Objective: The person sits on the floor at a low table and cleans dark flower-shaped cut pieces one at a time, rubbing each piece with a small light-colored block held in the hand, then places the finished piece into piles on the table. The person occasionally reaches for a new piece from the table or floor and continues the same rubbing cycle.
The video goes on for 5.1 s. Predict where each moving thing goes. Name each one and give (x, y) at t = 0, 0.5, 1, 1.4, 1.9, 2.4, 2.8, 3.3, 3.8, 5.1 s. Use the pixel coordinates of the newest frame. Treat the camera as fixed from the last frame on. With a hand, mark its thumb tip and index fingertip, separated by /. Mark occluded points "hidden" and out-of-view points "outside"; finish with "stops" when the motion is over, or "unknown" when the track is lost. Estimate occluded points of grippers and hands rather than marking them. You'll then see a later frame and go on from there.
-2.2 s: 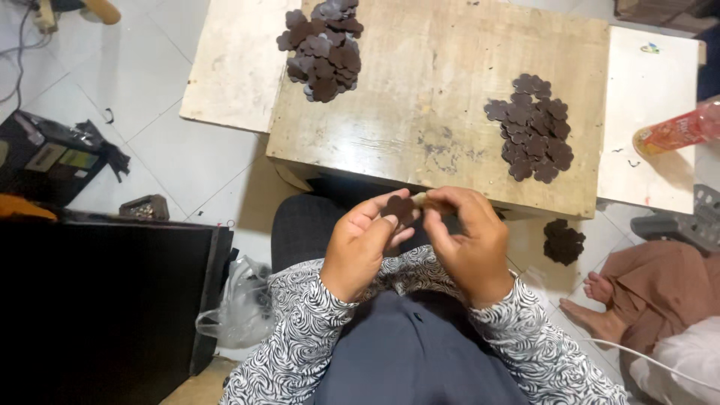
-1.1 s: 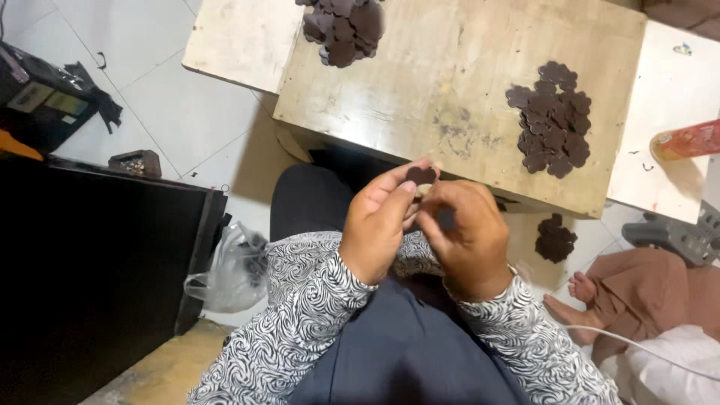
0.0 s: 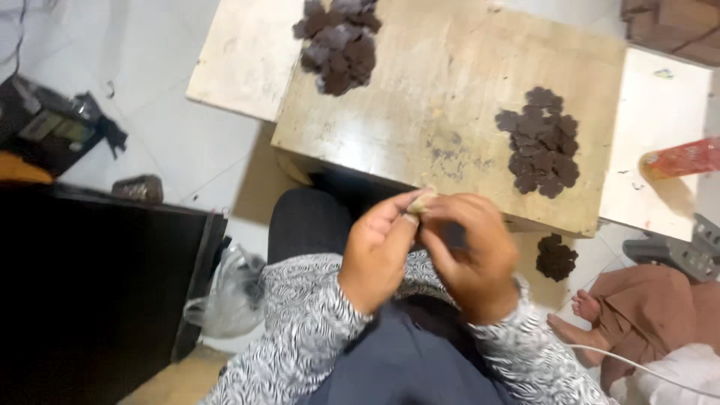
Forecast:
small pale yellow rubbing block: (421, 204) (431, 208) (443, 209) hidden hidden hidden (461, 204) (454, 207) stops
dark brown flower-shaped piece: (412, 204) (419, 212) (421, 217) (430, 226) (434, 211) (436, 215) (438, 217) (423, 216) (421, 216) (426, 208)
left hand: (411, 212)/(428, 192) (416, 214)/(433, 192) (412, 215)/(425, 189) (425, 228)/(422, 180) (429, 215)/(433, 207) (425, 225)/(437, 205) (432, 224)/(441, 205) (421, 227)/(431, 209) (407, 217)/(425, 208) (408, 205)/(429, 199)
right hand: (435, 220)/(447, 210) (438, 220)/(449, 208) (445, 213)/(453, 202) (443, 230)/(448, 213) (444, 235)/(459, 216) (436, 224)/(435, 211) (470, 204)/(469, 190) (466, 210)/(466, 199) (458, 216)/(457, 206) (467, 221)/(475, 209)

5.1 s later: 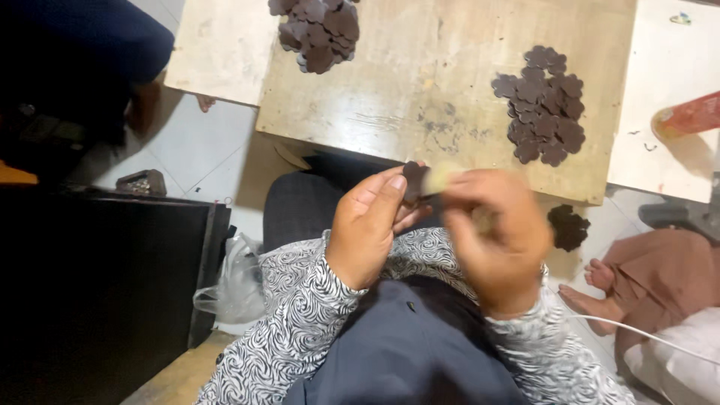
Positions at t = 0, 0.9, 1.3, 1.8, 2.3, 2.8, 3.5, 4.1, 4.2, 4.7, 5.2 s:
small pale yellow rubbing block: (439, 180) (451, 177) (412, 195) (417, 180) (417, 190) (417, 178) (387, 190) (499, 140) (507, 138) (513, 138) (606, 140)
dark brown flower-shaped piece: (414, 181) (422, 192) (409, 203) (402, 203) (398, 194) (395, 188) (387, 174) (357, 165) (356, 153) hidden hidden
left hand: (393, 179)/(417, 171) (420, 202)/(430, 189) (407, 213)/(419, 199) (401, 212)/(409, 194) (399, 202)/(405, 187) (388, 194)/(397, 180) (366, 177)/(384, 170) (346, 166)/(354, 167) (345, 151)/(352, 154) (360, 70)/(300, 37) (477, 104)/(460, 70)
right hand: (455, 192)/(462, 178) (455, 191)/(464, 170) (421, 198)/(416, 184) (426, 185)/(419, 172) (425, 192)/(422, 179) (430, 182)/(425, 171) (397, 205)/(388, 190) (507, 131)/(509, 126) (514, 122)/(516, 120) (527, 131)/(524, 126) (624, 137)/(619, 137)

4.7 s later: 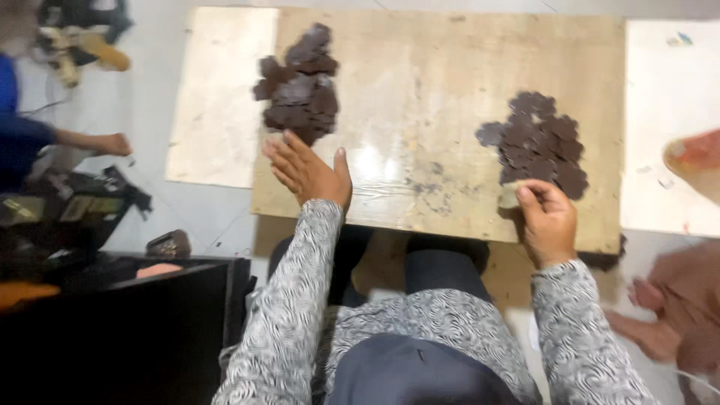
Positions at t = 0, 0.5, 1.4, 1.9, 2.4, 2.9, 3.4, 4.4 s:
small pale yellow rubbing block: (510, 196) (614, 190) (616, 205) (388, 296) (387, 323) (415, 307) (396, 323) (413, 308)
dark brown flower-shaped piece: (489, 134) (489, 134) (431, 204) (425, 226) (417, 256) (406, 297) (393, 284) (396, 277)
left hand: (343, 146)/(281, 127) (466, 167)/(443, 134) (433, 209)/(425, 201) (402, 301)/(418, 284) (400, 334)/(423, 312) (388, 320)/(403, 290) (372, 295)/(401, 286) (373, 288)/(396, 274)
right hand: (523, 188)/(520, 182) (633, 186)/(629, 186) (637, 198)/(636, 196) (405, 318)/(393, 310) (403, 344)/(390, 338) (437, 317)/(425, 302) (405, 339)/(400, 335) (420, 327)/(422, 323)

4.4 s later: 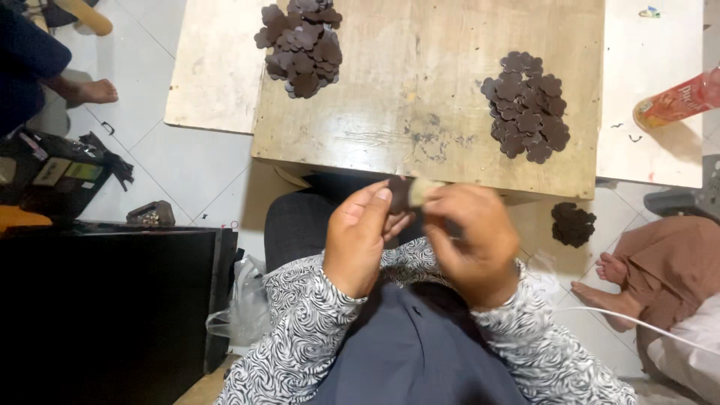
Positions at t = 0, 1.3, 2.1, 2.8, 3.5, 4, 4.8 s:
small pale yellow rubbing block: (423, 192) (423, 204) (421, 191) (429, 180) (404, 208) (395, 207) (421, 211)
dark brown flower-shaped piece: (399, 194) (409, 200) (401, 196) (408, 206) (397, 200) (393, 195) (400, 208)
left hand: (382, 193)/(402, 184) (406, 214)/(409, 185) (399, 208)/(408, 183) (402, 213)/(412, 187) (375, 199)/(400, 200) (374, 196)/(398, 186) (379, 204)/(401, 198)
right hand: (428, 213)/(432, 200) (428, 201)/(429, 190) (433, 213)/(442, 193) (442, 183)/(440, 169) (411, 228)/(409, 212) (396, 231)/(396, 222) (422, 235)/(430, 226)

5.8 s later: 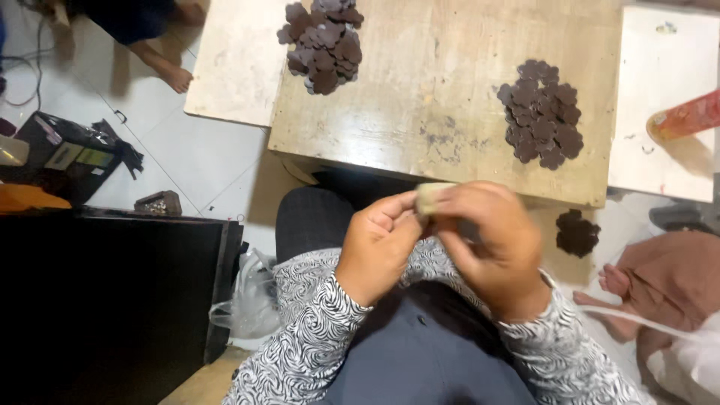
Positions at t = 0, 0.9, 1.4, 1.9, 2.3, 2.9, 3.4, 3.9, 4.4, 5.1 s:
small pale yellow rubbing block: (431, 198) (425, 204) (461, 192) (486, 193) (479, 201) (501, 206) (489, 213) (510, 201) (508, 203) (488, 208)
dark brown flower-shaped piece: (421, 203) (415, 197) (436, 199) (469, 211) (462, 209) (468, 200) (480, 198) (483, 209) (485, 212) (472, 217)
left hand: (421, 217)/(436, 195) (413, 201)/(420, 184) (420, 207)/(436, 192) (459, 210)/(482, 201) (453, 209)/(475, 196) (459, 206)/(475, 190) (471, 208)/(490, 194) (482, 217)/(498, 199) (479, 221)/(499, 203) (473, 222)/(491, 212)
right hand: (443, 224)/(444, 208) (431, 222)/(433, 203) (473, 197)/(472, 181) (499, 213)/(490, 190) (482, 225)/(480, 208) (507, 213)/(524, 200) (498, 227)/(514, 214) (518, 210)/(529, 187) (510, 217)/(513, 201) (499, 215)/(500, 201)

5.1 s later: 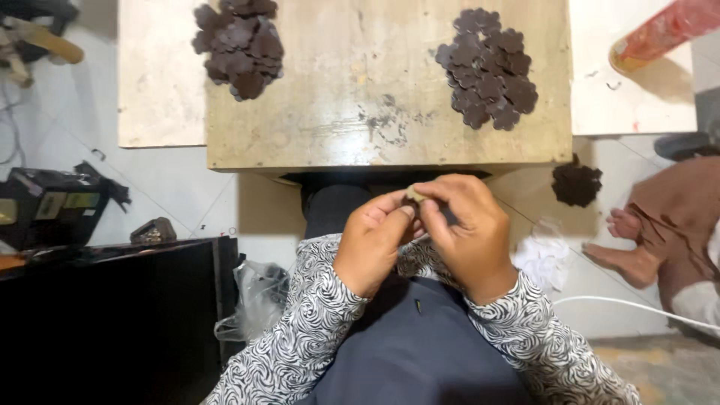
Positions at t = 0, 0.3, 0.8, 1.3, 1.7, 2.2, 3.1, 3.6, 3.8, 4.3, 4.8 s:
small pale yellow rubbing block: (415, 194) (428, 191) (459, 176) (425, 184) (440, 181) (391, 198) (381, 189) (412, 197) (429, 194) (384, 200) (386, 209)
dark brown flower-shaped piece: (409, 202) (415, 200) (423, 196) (414, 198) (403, 193) (389, 182) (395, 195) (398, 202) (399, 198) hidden hidden
left hand: (411, 208)/(429, 194) (418, 207)/(438, 193) (412, 207)/(429, 193) (406, 203)/(424, 185) (387, 200)/(406, 182) (377, 195)/(398, 175) (387, 205)/(406, 186) (397, 211)/(399, 203) (402, 210)/(404, 192) (399, 216)/(412, 198) (396, 216)/(410, 191)
right hand: (429, 198)/(425, 185) (446, 208)/(444, 195) (460, 186)/(463, 166) (438, 191)/(436, 176) (454, 191)/(448, 175) (406, 219)/(396, 205) (399, 199)/(389, 185) (418, 206)/(415, 191) (426, 198)/(425, 184) (400, 218)/(388, 203) (400, 216)/(394, 202)

